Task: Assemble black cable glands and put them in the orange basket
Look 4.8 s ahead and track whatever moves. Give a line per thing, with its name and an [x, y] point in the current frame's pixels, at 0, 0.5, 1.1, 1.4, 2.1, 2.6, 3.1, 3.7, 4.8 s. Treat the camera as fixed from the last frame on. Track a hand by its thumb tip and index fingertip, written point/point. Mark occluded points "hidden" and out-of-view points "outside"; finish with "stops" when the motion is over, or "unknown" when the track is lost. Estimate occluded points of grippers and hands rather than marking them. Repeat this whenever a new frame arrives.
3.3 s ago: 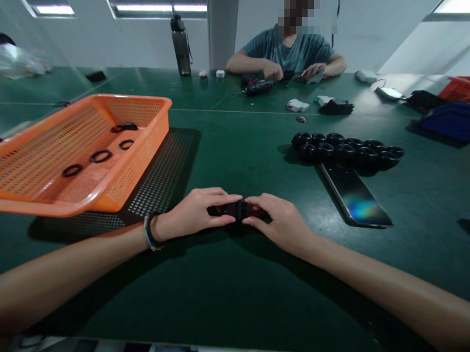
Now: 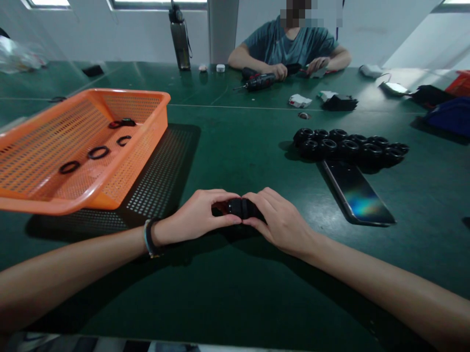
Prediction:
left hand: [240, 220]/[243, 203] [240, 221]/[243, 203] [241, 219]/[245, 198] [241, 217]/[243, 202] [241, 217]/[241, 203] [240, 215]/[241, 200] [243, 217]/[243, 208] [242, 218]/[241, 205] [245, 210]/[243, 210]

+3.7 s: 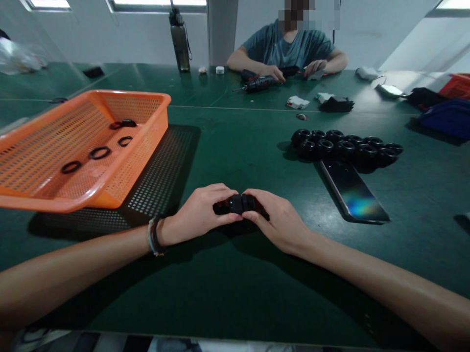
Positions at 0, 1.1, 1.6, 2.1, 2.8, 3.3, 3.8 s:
left hand: [241, 216]/[240, 203] [244, 208]/[242, 209] [245, 210]/[243, 201] [246, 207]/[246, 203] [247, 211]/[242, 204] [245, 209]/[241, 202] [244, 206]/[242, 205]

